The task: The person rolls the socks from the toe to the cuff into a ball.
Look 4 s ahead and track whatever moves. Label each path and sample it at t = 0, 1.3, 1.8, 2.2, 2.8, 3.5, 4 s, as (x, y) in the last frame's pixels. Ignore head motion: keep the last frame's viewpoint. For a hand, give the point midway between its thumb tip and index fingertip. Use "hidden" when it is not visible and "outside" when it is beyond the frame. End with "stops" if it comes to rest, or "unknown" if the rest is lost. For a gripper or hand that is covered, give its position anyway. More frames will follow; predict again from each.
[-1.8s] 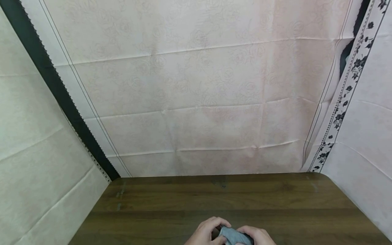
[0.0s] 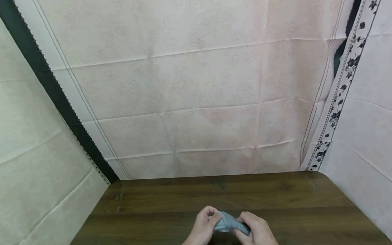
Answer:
light blue socks: (231, 223) (221, 234) (223, 233) (226, 223) (226, 227) (228, 226) (228, 222)
left hand: (219, 215) (217, 220) (218, 219) (216, 214) (216, 216) (221, 226) (221, 225)
right hand: (233, 228) (223, 239) (225, 235) (228, 225) (225, 227) (227, 225) (226, 220)

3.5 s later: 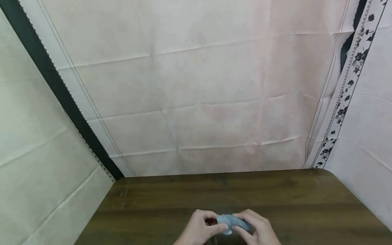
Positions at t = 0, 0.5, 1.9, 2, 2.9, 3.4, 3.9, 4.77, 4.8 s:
light blue socks: (232, 223) (232, 219) (228, 208) (227, 209) (224, 210) (231, 213) (230, 213) (227, 217) (227, 217)
left hand: (224, 223) (224, 222) (224, 209) (223, 209) (220, 210) (222, 212) (221, 213) (218, 218) (218, 219)
right hand: (230, 222) (230, 217) (226, 215) (226, 214) (233, 208) (244, 207) (240, 205) (237, 213) (237, 213)

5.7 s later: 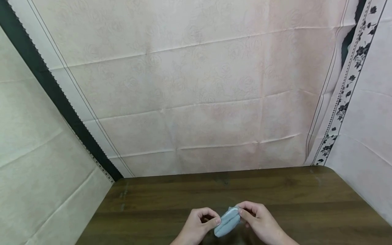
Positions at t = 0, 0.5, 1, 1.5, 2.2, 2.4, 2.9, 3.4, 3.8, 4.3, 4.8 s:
light blue socks: (228, 223) (225, 219) (225, 219) (231, 222) (231, 223) (231, 226) (230, 223) (231, 228) (233, 229) (228, 219) (225, 215)

